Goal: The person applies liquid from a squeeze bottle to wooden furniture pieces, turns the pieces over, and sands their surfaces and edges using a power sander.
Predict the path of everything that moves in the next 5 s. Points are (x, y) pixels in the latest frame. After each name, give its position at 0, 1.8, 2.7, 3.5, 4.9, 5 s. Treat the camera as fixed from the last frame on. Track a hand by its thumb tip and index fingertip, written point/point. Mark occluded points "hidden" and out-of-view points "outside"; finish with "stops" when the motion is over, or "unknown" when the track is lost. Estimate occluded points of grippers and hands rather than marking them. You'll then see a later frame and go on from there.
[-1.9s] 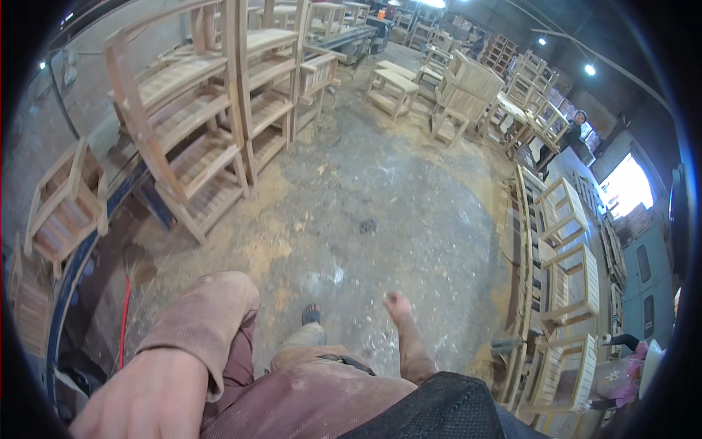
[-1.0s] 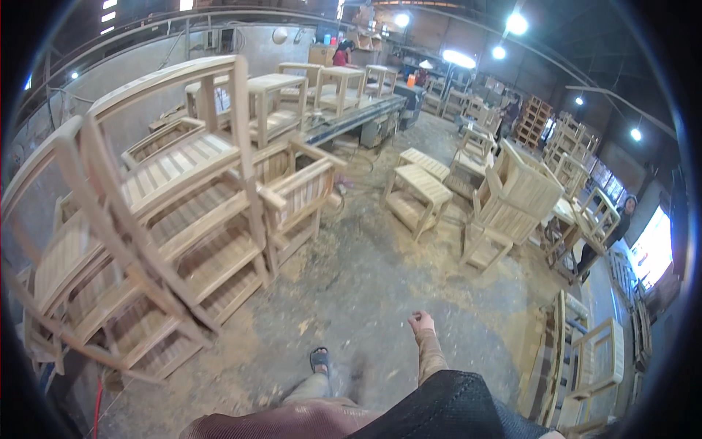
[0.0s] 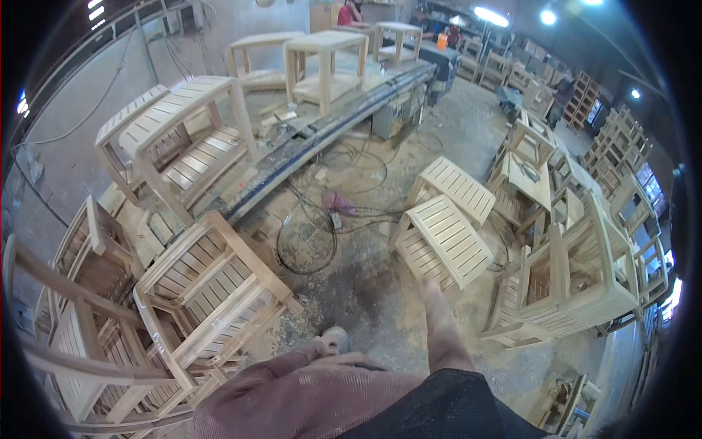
left hand: (335, 353)/(334, 342) (433, 107)/(431, 108) (456, 103)/(456, 104) (514, 65)/(513, 66) (518, 117)/(523, 120) (519, 117)/(524, 120)
right hand: (417, 284)/(422, 284) (453, 165)/(451, 169) (479, 134)/(478, 134) (495, 133)/(496, 137) (501, 145)/(500, 149) (500, 144)/(499, 149)

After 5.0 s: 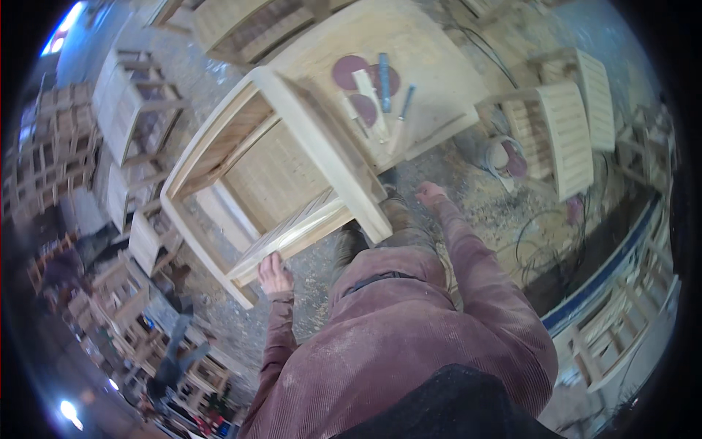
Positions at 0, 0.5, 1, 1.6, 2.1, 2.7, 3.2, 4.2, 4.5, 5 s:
red and yellow pneumatic sander: (503, 385) (503, 385) (503, 385) (503, 385) (503, 385) (504, 379) (478, 381) (328, 366) (331, 330) (378, 271)
small white squeeze bottle: (523, 372) (523, 372) (523, 372) (523, 372) (523, 372) (524, 367) (465, 316) (304, 327) (314, 323) (226, 286)
left hand: (285, 270)/(277, 252) (340, 236)/(352, 213) (324, 272)/(342, 263) outside (530, 419)/(532, 417) (517, 366)/(522, 364) (463, 313)/(466, 301) (313, 316)/(303, 313) (320, 311)/(312, 310) (233, 270)/(223, 273)
right hand: (416, 197)/(419, 188) (412, 233)/(416, 228) (375, 312)/(378, 312) (396, 347)/(397, 346) (438, 365)/(437, 363) (504, 380)/(505, 384) (542, 345)/(553, 347) (340, 365)/(329, 369) (344, 332)/(336, 331) (384, 278)/(397, 259)

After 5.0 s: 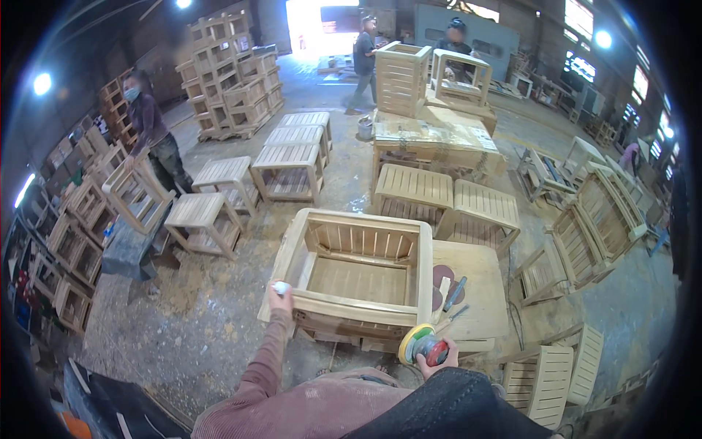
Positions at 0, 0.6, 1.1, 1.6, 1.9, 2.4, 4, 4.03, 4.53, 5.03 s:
red and yellow pneumatic sander: (423, 347) (419, 305) (416, 311) (417, 328) (420, 280) (425, 312) (410, 213) (404, 212) (304, 208) (255, 280)
small white squeeze bottle: (281, 289) (256, 272) (257, 274) (255, 276) (257, 273) (258, 273) (257, 276) (257, 276) (260, 280) (213, 293)
left hand: (291, 291)/(282, 284) (266, 272)/(252, 273) (266, 274)/(252, 275) (264, 274)/(253, 276) (267, 272)/(254, 274) (267, 271)/(254, 274) (264, 278)/(250, 282) (265, 278)/(251, 282) (268, 281)/(259, 284) (220, 293)/(215, 296)
right hand: (422, 356)/(445, 339) (421, 305)/(437, 291) (420, 309)/(434, 294) (421, 327)/(432, 314) (430, 275)/(436, 268) (429, 308)/(439, 299) (414, 204)/(423, 200) (408, 203)/(416, 198) (304, 201)/(309, 194) (260, 278)/(258, 271)

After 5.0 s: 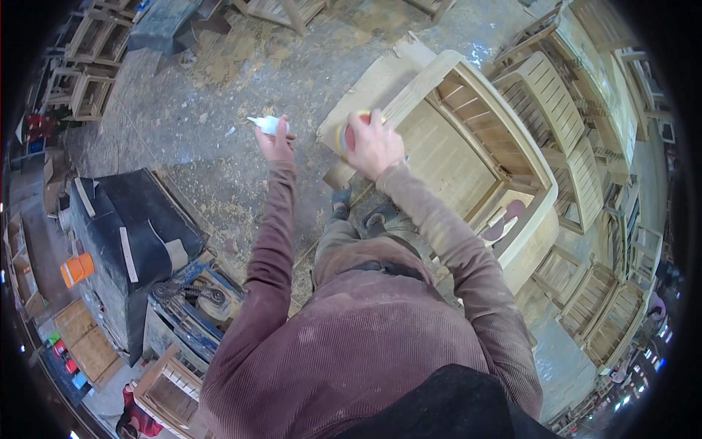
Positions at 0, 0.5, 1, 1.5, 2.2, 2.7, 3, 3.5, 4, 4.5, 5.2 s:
red and yellow pneumatic sander: (350, 135) (327, 161) (431, 135) (419, 127) (406, 119) (570, 238) (510, 220) (509, 202) (493, 224) (448, 279) (455, 295)
small white squeeze bottle: (269, 125) (266, 152) (329, 130) (337, 129) (323, 131) (321, 127) (319, 124) (312, 122) (312, 118) (330, 120) (374, 132)
left hand: (280, 123)/(270, 122) (274, 149)/(269, 146) (341, 127)/(329, 124) (346, 129)/(333, 125) (336, 129)/(322, 125) (330, 125)/(316, 119) (327, 125)/(313, 119) (324, 123)/(307, 117) (324, 119)/(309, 114) (343, 121)/(329, 113) (366, 126)/(352, 120)
right hand: (357, 132)/(359, 119) (336, 157)/(344, 142) (423, 134)/(430, 121) (405, 111)/(414, 102) (389, 130)/(393, 116) (557, 243)/(570, 249) (504, 220)/(510, 218) (492, 205)/(500, 201) (474, 227)/(481, 220) (447, 278)/(458, 281) (444, 273)/(452, 277)

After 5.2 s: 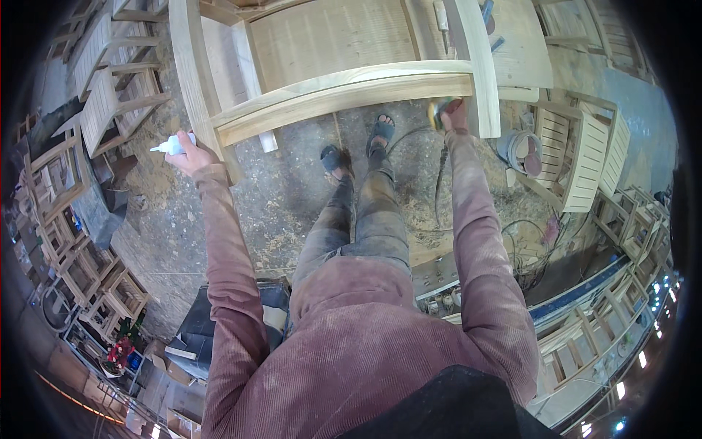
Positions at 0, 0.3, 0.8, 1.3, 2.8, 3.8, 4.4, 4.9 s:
red and yellow pneumatic sander: (441, 114) (400, 153) (280, 168) (236, 186) (467, 20) (456, 45) hidden hidden
small white squeeze bottle: (174, 145) (149, 186) (149, 187) (152, 179) (213, 106) (151, 200) (157, 191) (158, 192)
wooden-handled chisel: (497, 45) (497, 45) (497, 45) (497, 45) (497, 45) (428, 153) (267, 149) (263, 147)
left hand: (160, 157)/(158, 166) (151, 174)/(147, 183) (154, 175)/(145, 186) (156, 171)/(149, 179) (224, 93)/(205, 101) (157, 184)/(149, 197) stops
right hand: (413, 107)/(423, 101) (401, 145)/(411, 134) (298, 168)/(290, 149) (259, 191)/(239, 180) (440, 42)/(457, 30) (434, 179)/(437, 164) (294, 146)/(291, 130) (303, 138)/(290, 122)

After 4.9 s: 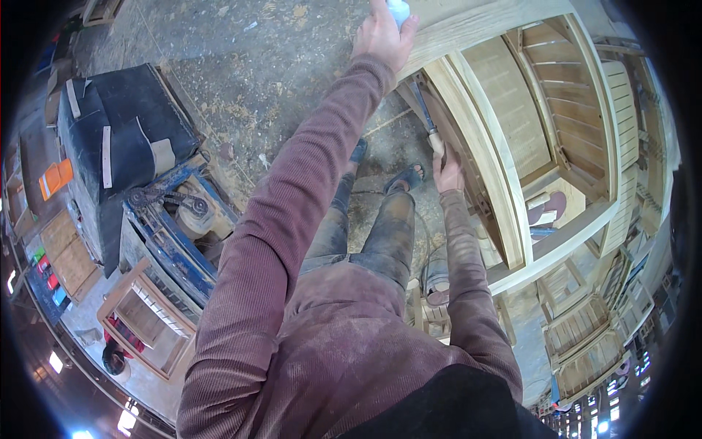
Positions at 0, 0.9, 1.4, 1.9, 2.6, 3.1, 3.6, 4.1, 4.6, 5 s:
small white squeeze bottle: (398, 10) (395, 10) (398, 6) (380, 7) (399, 6) (386, 1) (394, 5) (394, 2) (389, 4) (402, 3)
wooden-handled chisel: (429, 122) (434, 129) (431, 118) (416, 106) (439, 128) (422, 113) (437, 122) (433, 114) (423, 107) (426, 120)
left hand: (411, 18)/outside (410, 18)/outside (414, 21)/(385, 3) (401, 16)/(369, 2) (417, 15)/(385, 2) (408, 16)/outside (412, 14)/outside (411, 12)/outside (410, 16)/outside (420, 16)/outside
right hand: (435, 157)/(448, 141) (438, 151)/(443, 137) (442, 145)/(443, 128) (423, 136)/(426, 118) (441, 154)/(448, 137) (433, 138)/(438, 122) (445, 140)/(455, 126) (445, 137)/(454, 125) (433, 128)/(445, 125) (429, 150)/(437, 129)

